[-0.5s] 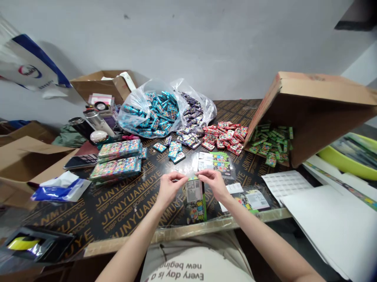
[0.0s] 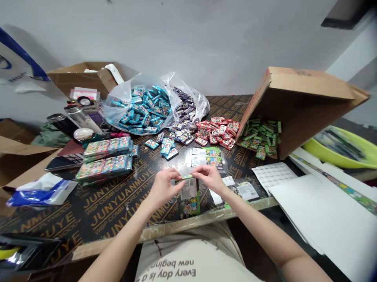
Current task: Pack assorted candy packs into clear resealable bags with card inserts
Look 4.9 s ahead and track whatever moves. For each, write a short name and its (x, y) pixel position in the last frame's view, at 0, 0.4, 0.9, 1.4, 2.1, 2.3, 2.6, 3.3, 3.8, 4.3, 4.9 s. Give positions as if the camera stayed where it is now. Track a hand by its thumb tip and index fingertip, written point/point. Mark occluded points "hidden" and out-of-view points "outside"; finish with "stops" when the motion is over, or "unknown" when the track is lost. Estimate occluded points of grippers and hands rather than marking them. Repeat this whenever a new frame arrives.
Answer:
clear bag with printed card insert: (189, 196) (192, 193) (191, 193) (186, 195) (184, 193) (166, 194) (153, 198) (174, 194) (174, 196) (170, 198) (165, 199)
left hand: (182, 180)/(182, 182) (187, 179)/(191, 179) (186, 178)/(185, 179) (182, 180)/(183, 181) (177, 179)/(179, 176) (164, 185)/(161, 175) (171, 209)/(176, 193) (172, 175)/(172, 172) (173, 173)/(172, 175) (171, 176)/(170, 178) (170, 182)/(170, 183)
right hand: (193, 175)/(191, 176) (219, 172)/(217, 169) (223, 176)/(222, 177) (206, 164)/(207, 160) (194, 167)/(194, 159) (208, 175)/(210, 176) (208, 184)/(209, 182) (209, 184)/(208, 183) (208, 183)/(209, 187) (184, 173)/(188, 158) (181, 178)/(181, 167)

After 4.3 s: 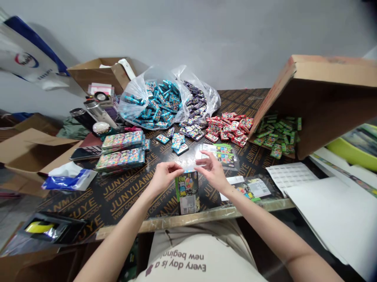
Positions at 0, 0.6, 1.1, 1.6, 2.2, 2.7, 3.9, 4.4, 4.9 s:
clear bag with printed card insert: (188, 192) (187, 193) (187, 194) (188, 194) (185, 191) (117, 159) (120, 157) stops
clear bag with printed card insert: (220, 154) (220, 154) (220, 154) (220, 154) (220, 154) (210, 151) (182, 187) (185, 192) (184, 189)
left hand: (185, 171)/(184, 172) (184, 176)/(184, 178) (183, 180)/(187, 179) (183, 180)/(185, 180) (180, 183)/(180, 176) (143, 163)/(141, 154) (184, 184)/(194, 178) (190, 192)/(197, 178) (186, 182)/(191, 183)
right hand: (198, 168)/(202, 154) (195, 173)/(196, 162) (198, 180)/(196, 173) (185, 175)/(188, 177) (198, 164)/(199, 155) (215, 151)/(216, 149) (190, 173)/(194, 164) (193, 181)/(198, 173) (195, 168)/(197, 153)

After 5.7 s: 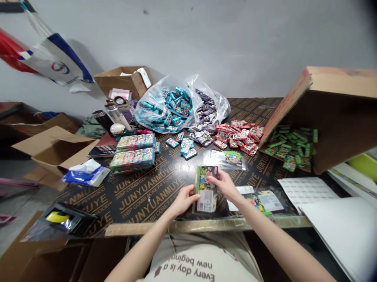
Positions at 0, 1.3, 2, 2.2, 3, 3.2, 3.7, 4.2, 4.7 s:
clear bag with printed card insert: (206, 190) (213, 198) (179, 198) (178, 198) (177, 180) (178, 178) (181, 185) (175, 175) (183, 176)
blue candy pack: hidden (193, 153) (187, 151) (185, 150) (200, 170) (199, 171) (196, 178) hidden hidden
purple candy pack: hidden hidden hidden hidden hidden hidden (205, 139) (201, 149) (208, 173)
left hand: (203, 193)/(203, 184) (207, 185)/(209, 186) (158, 186)/(155, 184) (177, 207)/(177, 189) (187, 190)/(182, 164) (190, 189)/(182, 161) (194, 190)/(196, 169) (188, 180)/(180, 157) (197, 186)/(189, 157)
right hand: (208, 181)/(206, 174) (218, 180)/(214, 180) (185, 157)/(189, 140) (184, 155)/(182, 140) (200, 182)/(197, 160) (198, 185)/(197, 161) (198, 148)/(207, 134) (201, 154)/(205, 137) (210, 185)/(201, 162)

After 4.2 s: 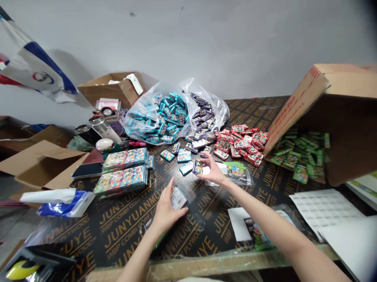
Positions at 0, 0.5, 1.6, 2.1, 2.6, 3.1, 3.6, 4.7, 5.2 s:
clear bag with printed card insert: (168, 208) (176, 211) (178, 211) (172, 221) (179, 216) (189, 219) (198, 222) (199, 228) (205, 221)
purple candy pack: (199, 167) (209, 201) hidden hidden hidden hidden hidden hidden hidden
red candy pack: hidden (223, 156) (220, 166) (213, 208) (218, 230) (234, 222) (242, 233) (244, 231) hidden
left hand: (185, 208)/(174, 180) (196, 216)/(185, 181) (193, 217)/(190, 188) (189, 223)/(186, 193) (198, 227)/(199, 193) (205, 228)/(208, 194) (208, 233)/(206, 197) (211, 237)/(202, 197) (215, 226)/(203, 191)
right hand: (199, 174)/(203, 152) (212, 215)/(200, 188) (216, 162)/(218, 162) (215, 219)/(207, 189) (220, 241)/(208, 207) (224, 237)/(216, 201) (225, 245)/(218, 210) (225, 248)/(221, 215) (241, 207)/(241, 186)

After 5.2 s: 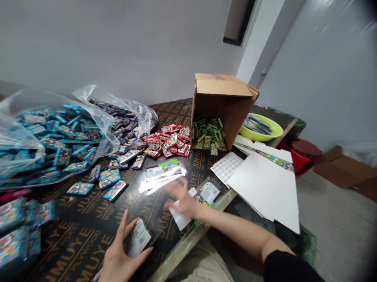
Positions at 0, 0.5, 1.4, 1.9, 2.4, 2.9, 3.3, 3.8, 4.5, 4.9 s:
clear bag with printed card insert: (131, 245) (112, 261) outside outside outside (105, 262) (137, 247) (139, 248) (138, 249) (139, 253)
green candy pack: hidden (201, 150) (145, 237) (148, 259) (143, 232) (113, 228) hidden hidden hidden hidden
left hand: (145, 241)/(124, 212) (119, 266)/(111, 235) (118, 277)/(104, 245) (113, 278)/(95, 248) (118, 278)/(99, 243) (124, 253)/(93, 229) (111, 232)/(120, 224) (120, 228)/(121, 225) (115, 230)/(121, 218) (127, 227)/(127, 223)
right hand: (164, 205)/(161, 185) (199, 154)/(202, 144) (144, 249)/(138, 211) (159, 268)/(133, 246) (151, 242)/(137, 221) (129, 234)/(135, 195) (135, 207)/(141, 193) (141, 207)/(140, 199) (138, 209)/(138, 210) (142, 216)/(139, 213)

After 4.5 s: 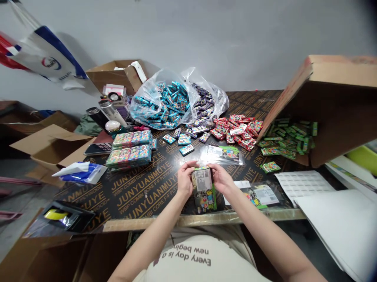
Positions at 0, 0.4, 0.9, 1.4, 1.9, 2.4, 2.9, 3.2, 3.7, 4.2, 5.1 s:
clear bag with printed card insert: (204, 189) (207, 191) (208, 191) (210, 190) (210, 191) (208, 191) (209, 193) (188, 189) (182, 189) (196, 190) (188, 194)
left hand: (195, 169)/(199, 164) (204, 170)/(202, 169) (206, 174)/(207, 175) (206, 172)/(213, 172) (206, 172)/(210, 170) (202, 173)/(206, 174) (209, 173)/(207, 173) (182, 177)/(176, 169) (193, 204)/(199, 180) (192, 174)/(190, 170) (188, 177)/(186, 174)
right hand: (209, 165)/(208, 166) (213, 170)/(211, 168) (217, 173)/(213, 171) (241, 178)/(241, 179) (244, 176)/(242, 178) (208, 170)/(205, 160) (205, 170)/(203, 155) (242, 165)/(240, 161) (245, 180)/(245, 183) (219, 170)/(220, 158) (185, 169)/(190, 169)

